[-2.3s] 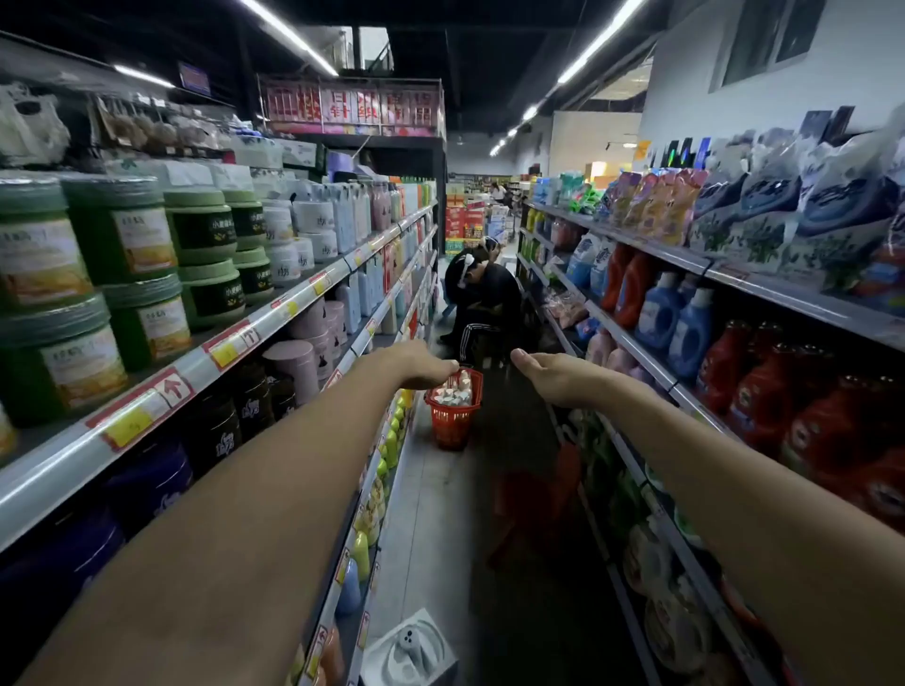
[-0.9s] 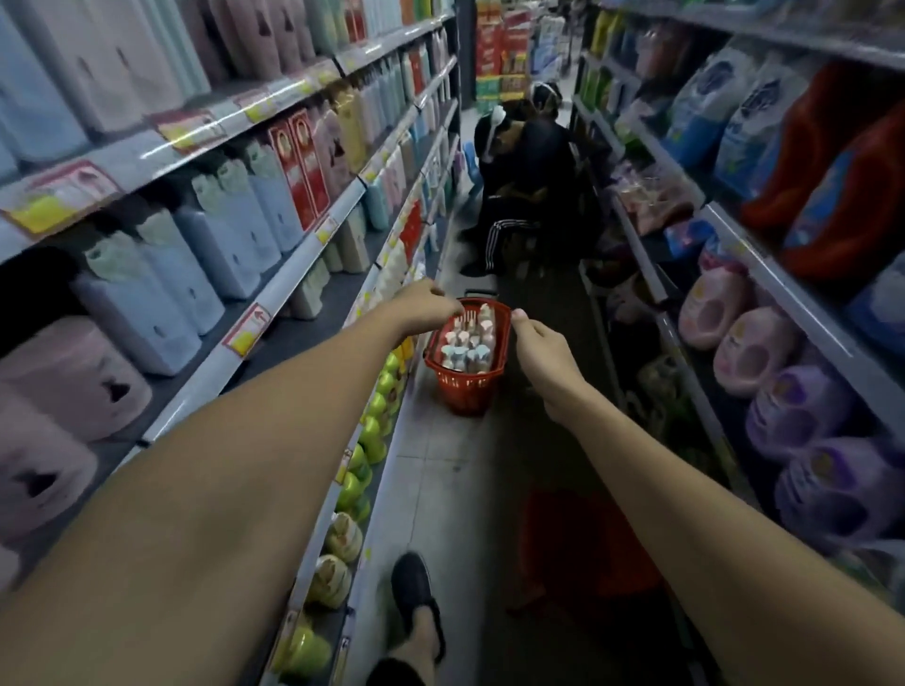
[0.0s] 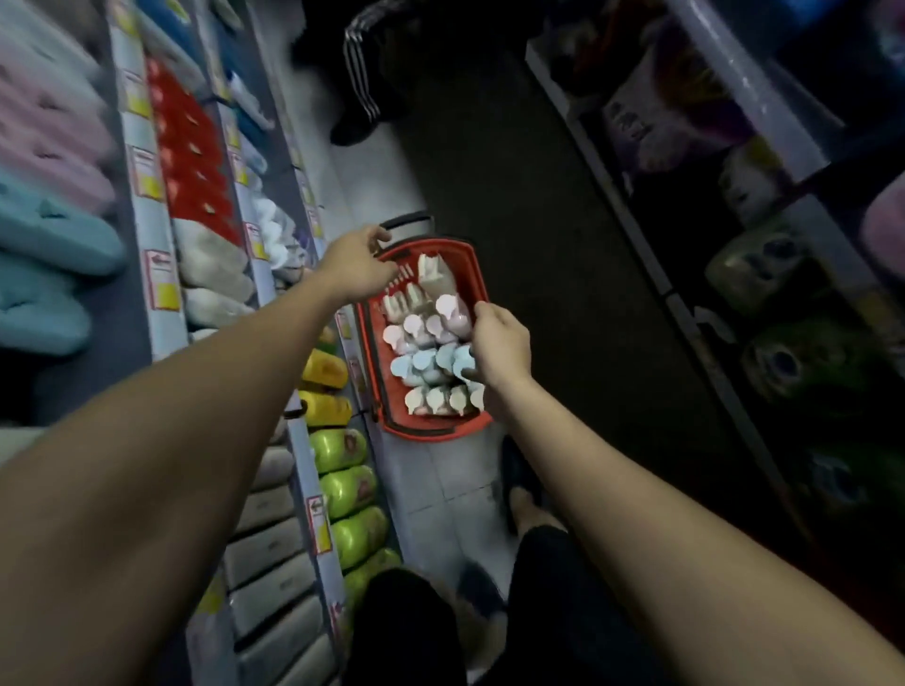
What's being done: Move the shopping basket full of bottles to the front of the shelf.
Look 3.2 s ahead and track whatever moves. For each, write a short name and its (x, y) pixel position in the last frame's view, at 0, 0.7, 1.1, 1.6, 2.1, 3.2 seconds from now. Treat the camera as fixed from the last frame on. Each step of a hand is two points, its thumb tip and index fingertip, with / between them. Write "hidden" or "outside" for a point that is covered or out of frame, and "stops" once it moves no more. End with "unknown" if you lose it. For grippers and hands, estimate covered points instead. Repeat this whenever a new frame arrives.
red shopping basket: (428, 339) (440, 347) (441, 349) (462, 337) (477, 340) (535, 418)
left hand: (402, 268)/(387, 238) (413, 263)/(414, 241) (406, 259)/(408, 233) (391, 274)/(387, 251) (413, 287)/(401, 282) (512, 288)/(511, 274)
right hand: (476, 306)/(459, 311) (473, 381)/(489, 398) (463, 409)/(475, 430) (530, 379)/(538, 386) (564, 349)/(564, 354) (664, 511)/(651, 521)

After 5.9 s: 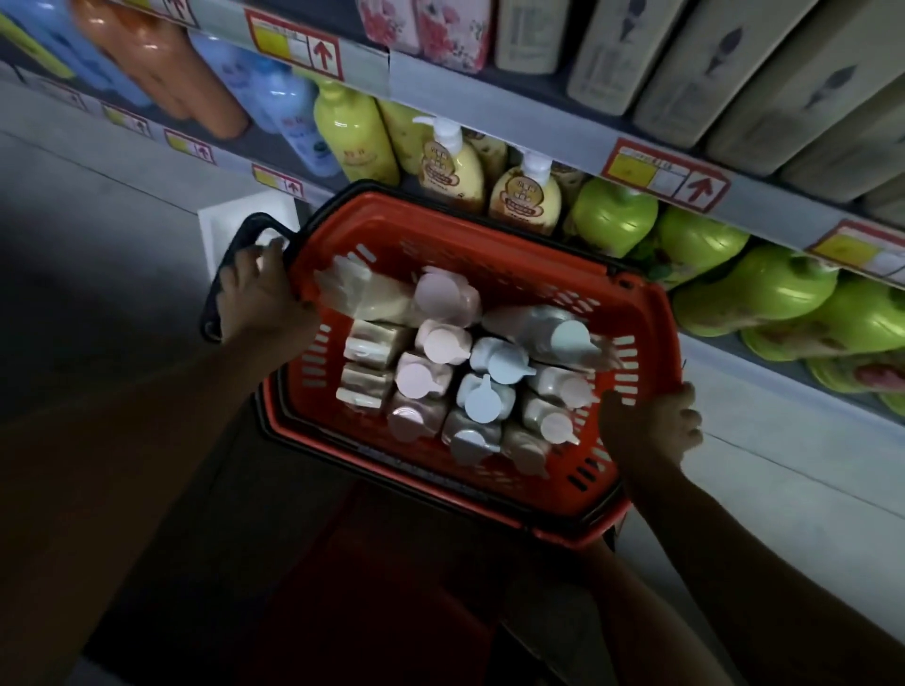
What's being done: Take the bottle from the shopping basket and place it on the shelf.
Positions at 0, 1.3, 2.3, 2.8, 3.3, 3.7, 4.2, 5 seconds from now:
pale blue pump bottle: (544, 334) (544, 334) (544, 334) (544, 334) (544, 334) (524, 325) (525, 274) outside

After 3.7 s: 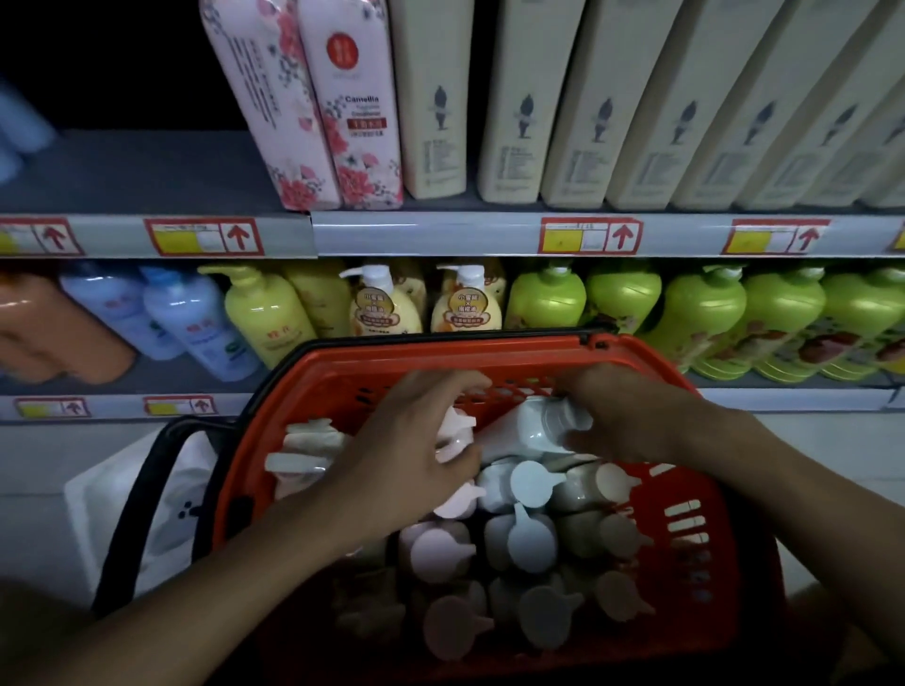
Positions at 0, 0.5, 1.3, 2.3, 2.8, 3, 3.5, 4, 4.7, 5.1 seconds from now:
pale blue pump bottle: (526, 429) (536, 336) outside outside outside outside outside outside outside outside
left hand: (478, 446)/(493, 387) (625, 417)/(488, 268) unknown
right hand: (559, 440)/(537, 399) (502, 229)/(606, 240) unknown

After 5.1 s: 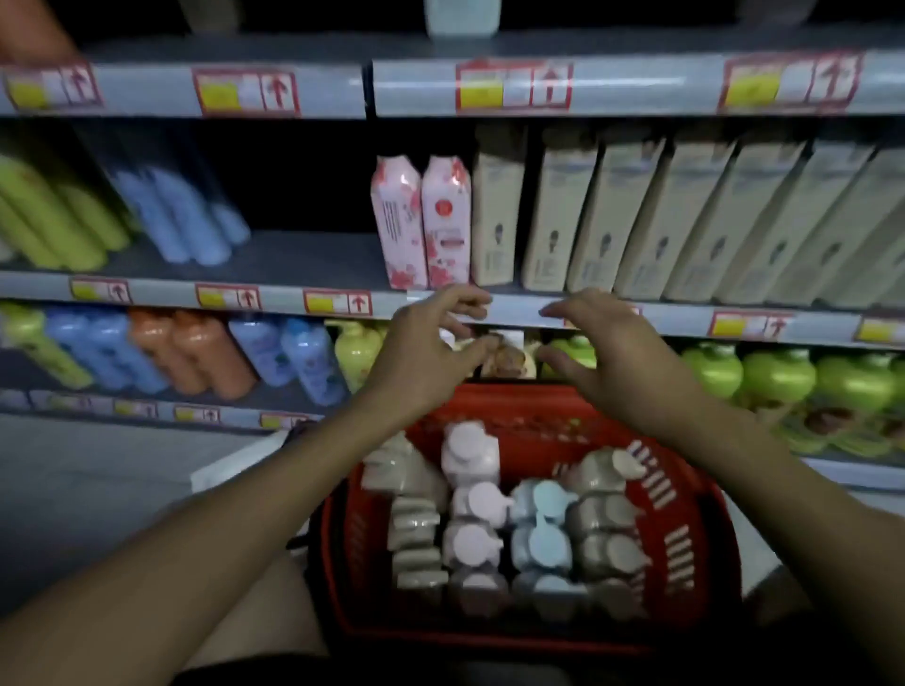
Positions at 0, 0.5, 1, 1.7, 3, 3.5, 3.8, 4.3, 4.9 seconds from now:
pale blue pump bottle: (542, 501) (542, 501) (537, 499) (543, 425) (503, 274) outside outside outside outside
left hand: (494, 339)/(489, 306) (526, 485)/(533, 458) (518, 504)/(525, 474) (568, 489)/(539, 400) (493, 303)/(465, 221) outside outside outside outside
right hand: (542, 351)/(545, 316) (551, 507)/(529, 475) (549, 516)/(549, 496) (534, 394)/(574, 396) (503, 257)/(522, 254) outside outside outside outside

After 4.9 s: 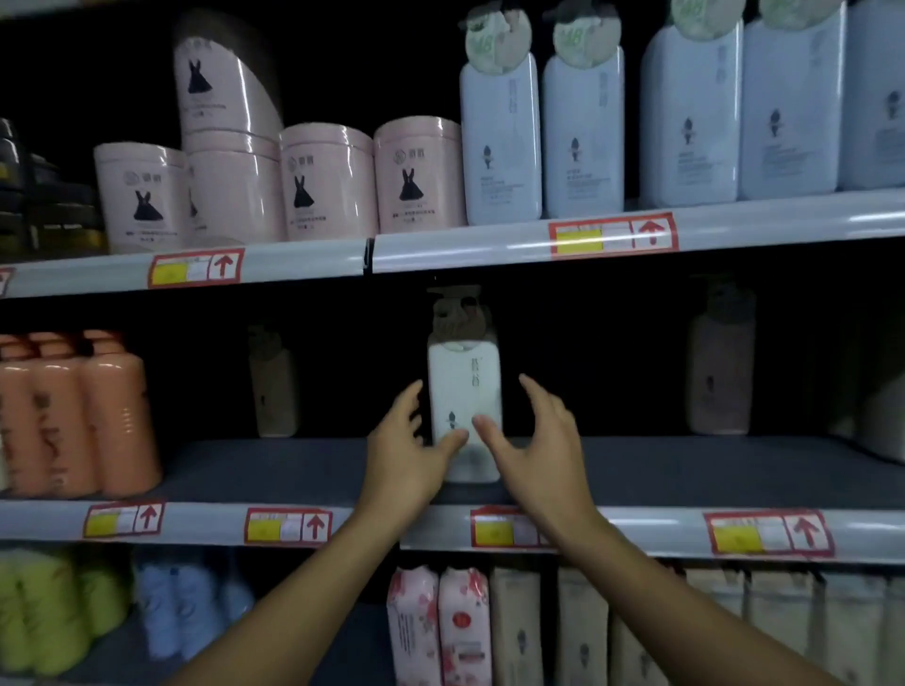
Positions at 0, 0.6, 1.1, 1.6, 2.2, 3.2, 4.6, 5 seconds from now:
pale blue pump bottle: outside outside outside outside outside (672, 639) (560, 368) (564, 356)
left hand: (467, 431)/(422, 377) outside outside outside outside (620, 660)/(599, 568) (549, 426)/(532, 411) (570, 410)/(551, 395)
right hand: (479, 416)/(523, 373) outside outside outside outside (674, 671)/(659, 581) (576, 426)/(588, 428) (590, 416)/(599, 411)

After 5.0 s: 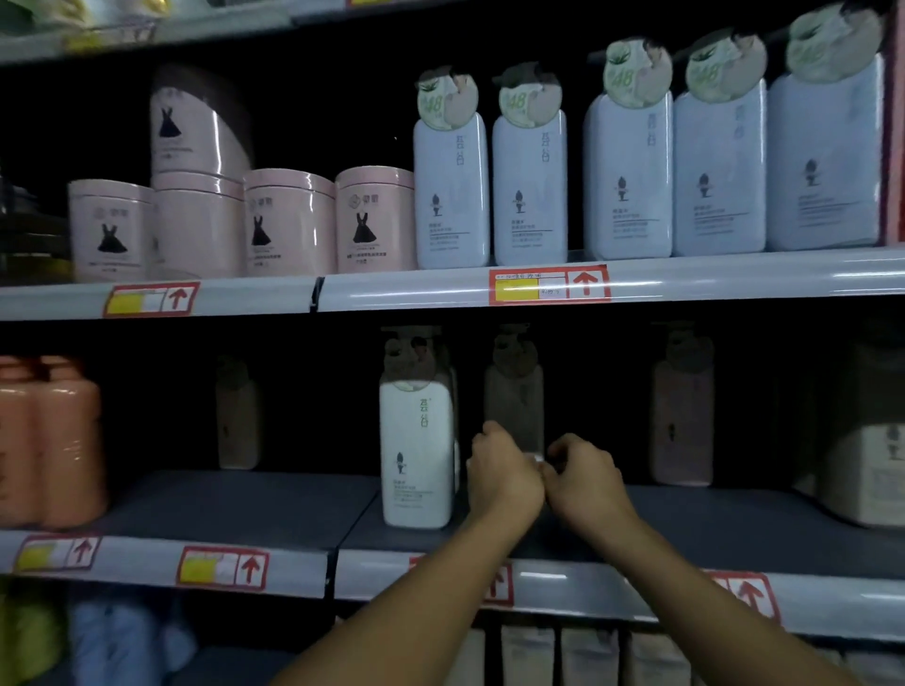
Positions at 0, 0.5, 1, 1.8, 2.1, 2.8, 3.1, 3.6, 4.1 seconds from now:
pale blue pump bottle: (515, 400) (506, 423) (506, 423) (506, 423) (506, 423) (506, 423) (506, 423) hidden hidden
pale blue pump bottle: outside outside outside outside outside outside outside (508, 436) (530, 438)
left hand: (521, 455)/(504, 439) outside outside outside outside outside outside/(525, 668) (515, 477)/(482, 425) (532, 495)/(511, 459)
right hand: (539, 463)/(550, 458) outside outside outside outside outside outside (517, 466)/(521, 419) (526, 471)/(552, 438)

